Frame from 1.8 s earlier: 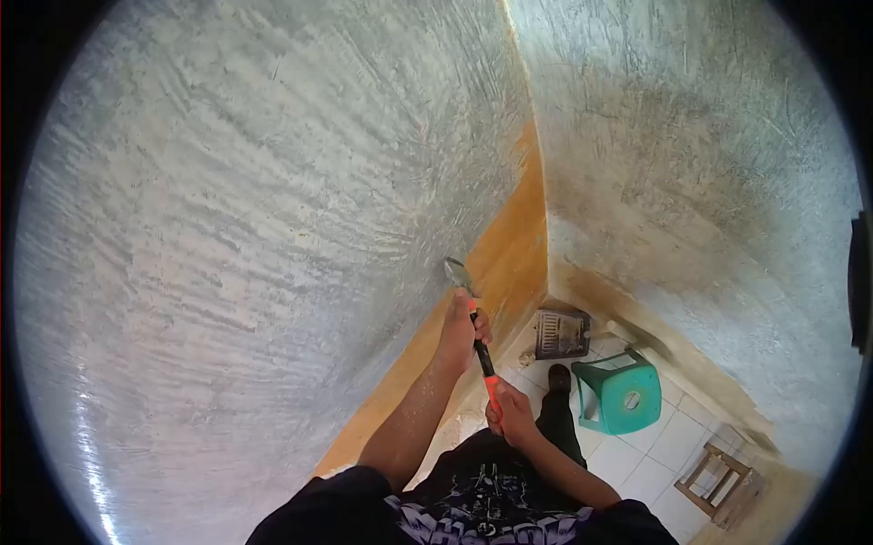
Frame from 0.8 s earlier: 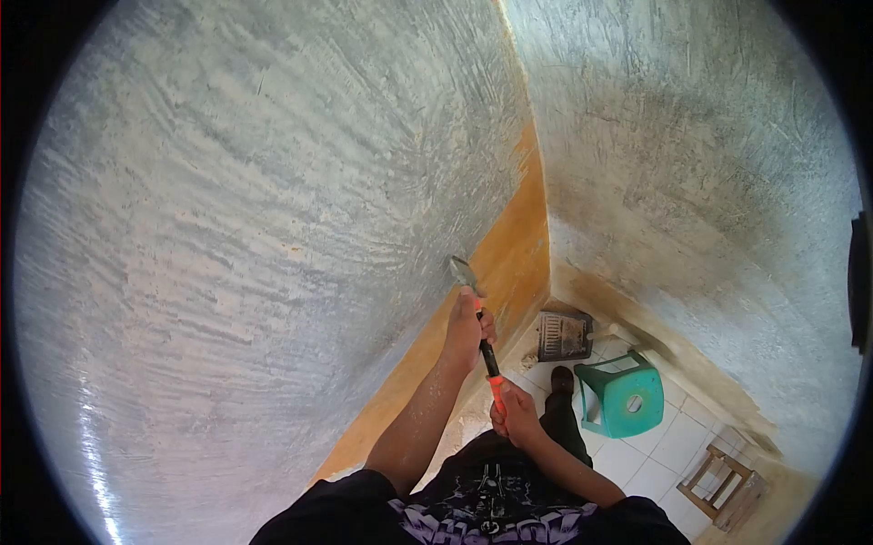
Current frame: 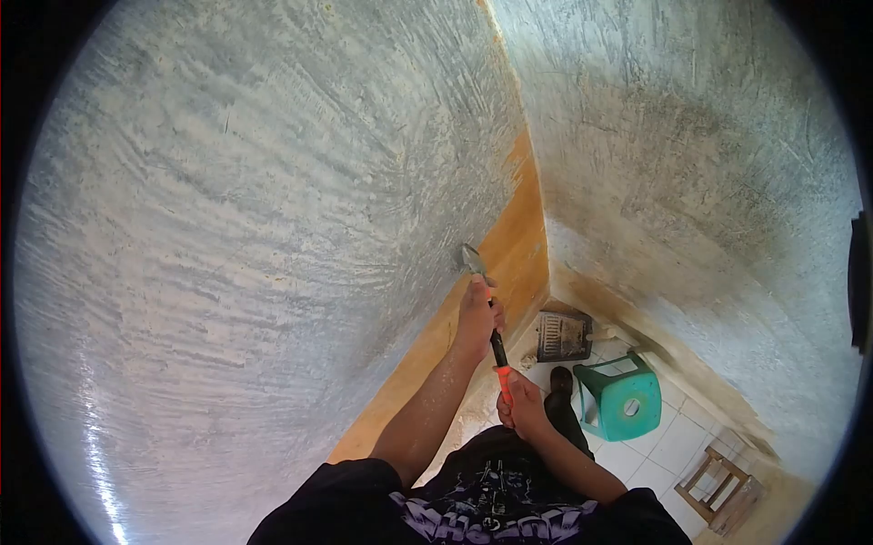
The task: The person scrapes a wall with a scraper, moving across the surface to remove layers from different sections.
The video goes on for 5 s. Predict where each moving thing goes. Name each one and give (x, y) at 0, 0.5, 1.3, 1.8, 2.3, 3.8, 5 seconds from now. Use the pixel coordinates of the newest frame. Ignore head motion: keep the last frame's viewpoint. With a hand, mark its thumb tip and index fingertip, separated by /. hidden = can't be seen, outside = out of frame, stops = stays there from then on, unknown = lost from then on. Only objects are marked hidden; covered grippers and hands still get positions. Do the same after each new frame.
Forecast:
long scraper with orange and black handle: (495, 337) (495, 338) (517, 307) (530, 287) (517, 313) (528, 295) (532, 286)
left hand: (476, 278)/(493, 288) (476, 275)/(495, 286) (494, 245)/(513, 257) (510, 225)/(527, 239) (493, 255)/(514, 265) (504, 232)/(522, 244) (510, 221)/(529, 234)
right hand: (513, 374)/(493, 372) (517, 374)/(498, 373) (532, 344)/(516, 354) (547, 327)/(527, 329) (539, 352)/(521, 351) (542, 333)/(524, 334) (552, 321)/(533, 323)

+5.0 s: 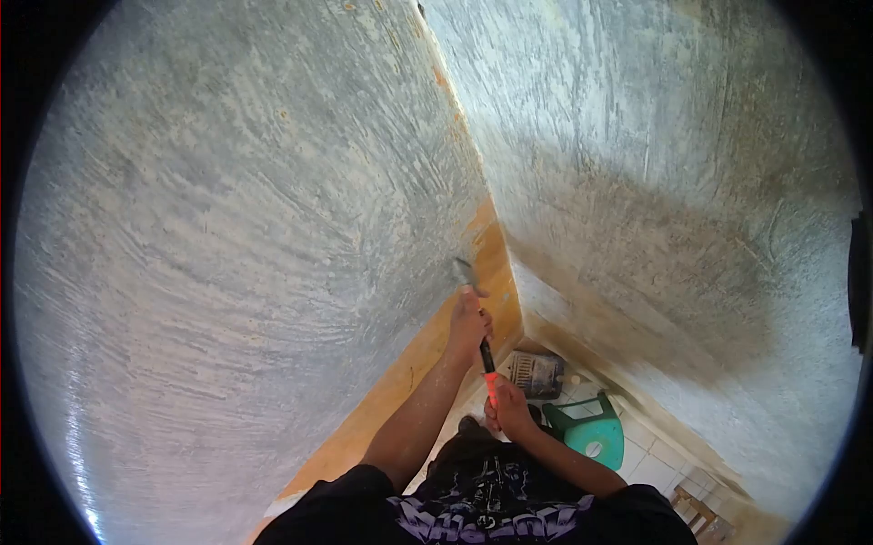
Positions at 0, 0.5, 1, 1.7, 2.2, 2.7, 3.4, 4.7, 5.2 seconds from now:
long scraper with orange and black handle: (484, 345) (502, 324) (479, 352) (484, 350) (478, 358) (487, 345) (487, 345) (493, 348) (495, 350)
left hand: (467, 285)/(486, 296) (487, 264)/(502, 277) (461, 299)/(481, 307) (466, 290)/(482, 300) (457, 302)/(474, 312) (463, 296)/(482, 307) (462, 298)/(480, 305) (464, 304)/(483, 305) (464, 305)/(482, 306)
right hand: (501, 377)/(484, 376) (509, 360)/(494, 363) (492, 387)/(477, 385) (495, 382)/(478, 382) (494, 391)/(480, 388) (503, 377)/(488, 378) (505, 377)/(493, 376) (513, 374)/(501, 374) (513, 374)/(502, 374)

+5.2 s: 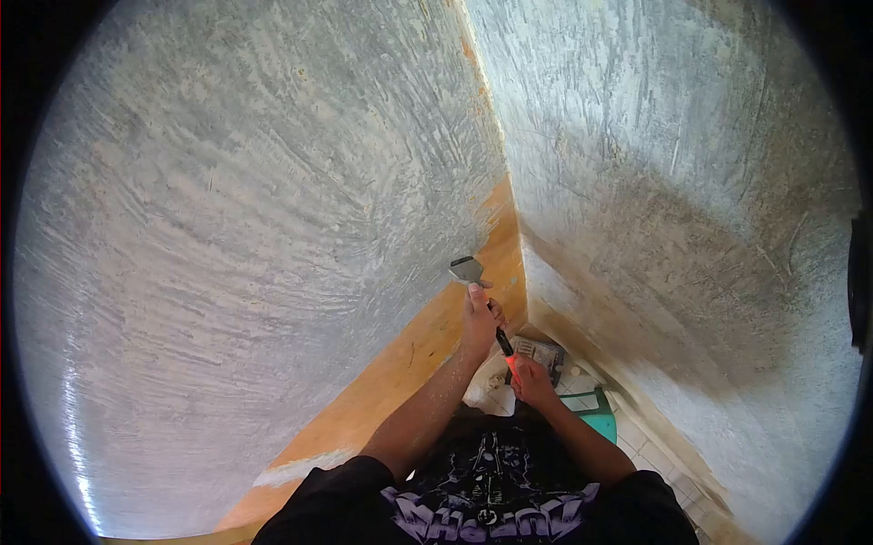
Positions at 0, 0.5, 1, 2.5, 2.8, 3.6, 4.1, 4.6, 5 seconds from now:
long scraper with orange and black handle: (499, 332) (493, 336) (491, 334) (492, 331) (495, 324) (435, 381) (428, 409) (466, 349) (459, 342)
left hand: (472, 284)/(490, 287) (470, 287)/(487, 292) (473, 280)/(489, 290) (476, 275)/(490, 282) (477, 271)/(491, 278) (408, 367)/(419, 368) (393, 404)/(407, 398) (426, 350)/(439, 341) (424, 343)/(438, 335)
right hand: (515, 359)/(504, 358) (510, 365)/(498, 366) (504, 364)/(490, 369) (506, 359)/(489, 359) (507, 357)/(490, 356) (474, 407)/(477, 417) (473, 426)/(486, 440) (514, 353)/(530, 366) (508, 347)/(530, 358)

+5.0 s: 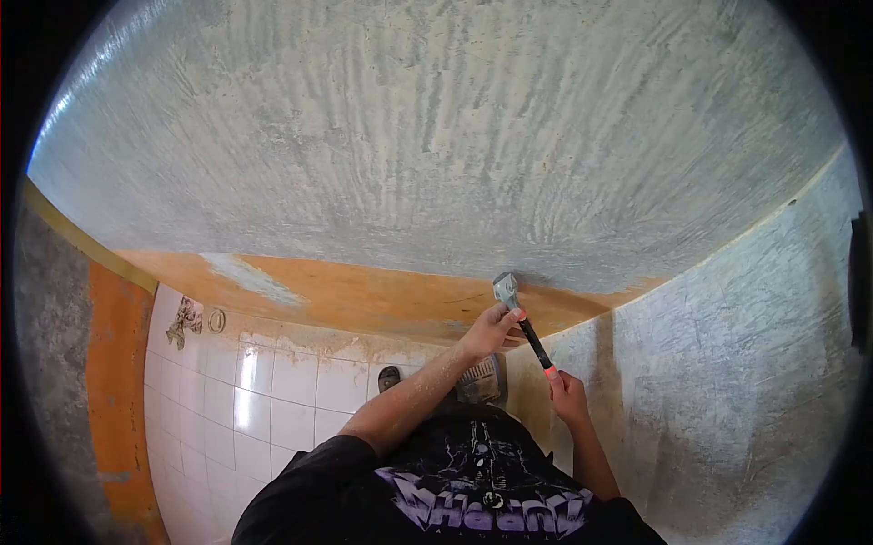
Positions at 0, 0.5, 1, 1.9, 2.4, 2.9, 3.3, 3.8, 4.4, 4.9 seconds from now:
long scraper with orange and black handle: (531, 335) (533, 335) (529, 335) (510, 332) (503, 330) (499, 328) (499, 331) (492, 328) (494, 330) (504, 333)
left hand: (519, 311)/(524, 315) (517, 309)/(523, 314) (513, 309)/(518, 315) (488, 304)/(496, 309) (484, 303)/(494, 311) (481, 304)/(493, 311) (479, 304)/(490, 312) (468, 303)/(480, 307) (474, 300)/(484, 307) (482, 303)/(492, 311)
right hand: (552, 371)/(553, 392) (556, 368)/(561, 387) (549, 371)/(553, 388) (533, 366)/(543, 384) (528, 364)/(539, 382) (524, 365)/(533, 381) (521, 366)/(530, 383) (514, 363)/(525, 377) (522, 376)/(521, 381) (529, 375)/(526, 375)

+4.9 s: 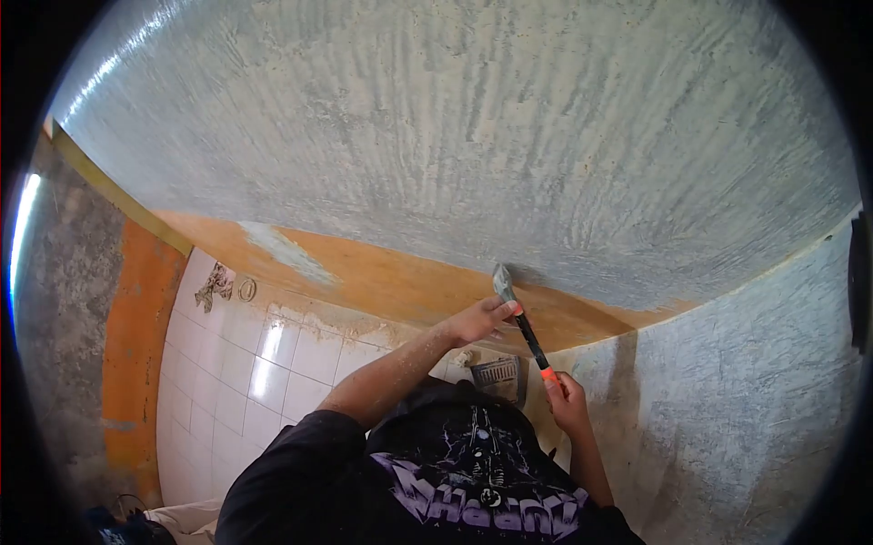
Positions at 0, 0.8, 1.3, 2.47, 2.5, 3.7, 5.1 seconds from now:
long scraper with orange and black handle: (529, 337) (515, 331) (497, 327) (464, 317) (460, 316) (483, 326) (492, 329)
left hand: (512, 303)/(521, 313) (496, 298)/(506, 304) (475, 292)/(486, 298) (436, 281)/(450, 290) (434, 280)/(448, 289) (464, 290)/(474, 304) (474, 295)/(483, 307)
right hand: (548, 382)/(545, 382) (533, 376)/(533, 379) (518, 369)/(520, 372) (483, 362)/(486, 365) (481, 360)/(485, 364) (502, 373)/(501, 378) (510, 374)/(511, 377)

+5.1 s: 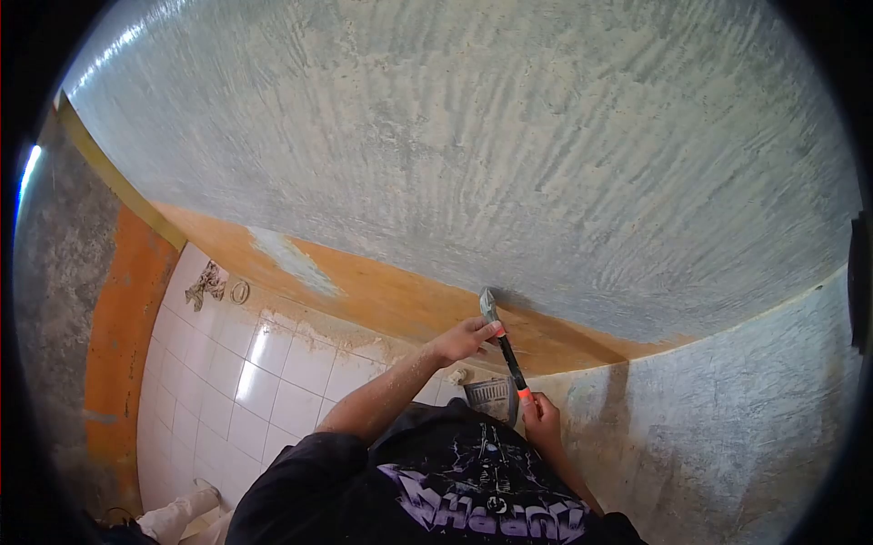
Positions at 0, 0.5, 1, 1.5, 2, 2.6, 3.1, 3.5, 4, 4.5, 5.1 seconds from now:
long scraper with orange and black handle: (510, 357) (511, 358) (501, 352) (497, 352) (496, 350) (512, 357) (516, 359) (510, 358) (494, 353) stops
left hand: (497, 324)/(503, 336) (495, 325)/(502, 334) (491, 319)/(497, 329) (480, 316)/(488, 326) (479, 315)/(488, 326) (495, 323)/(501, 335) (499, 323)/(504, 337) (492, 321)/(500, 333) (478, 318)/(486, 329) stops
right hand: (525, 399)/(524, 402) (528, 400)/(525, 402) (520, 395)/(519, 397) (514, 393)/(512, 395) (515, 393)/(513, 394) (530, 398)/(526, 402) (531, 399)/(530, 401) (526, 398)/(525, 399) (511, 394)/(511, 398) (504, 395)/(503, 398) (503, 395)/(504, 401)

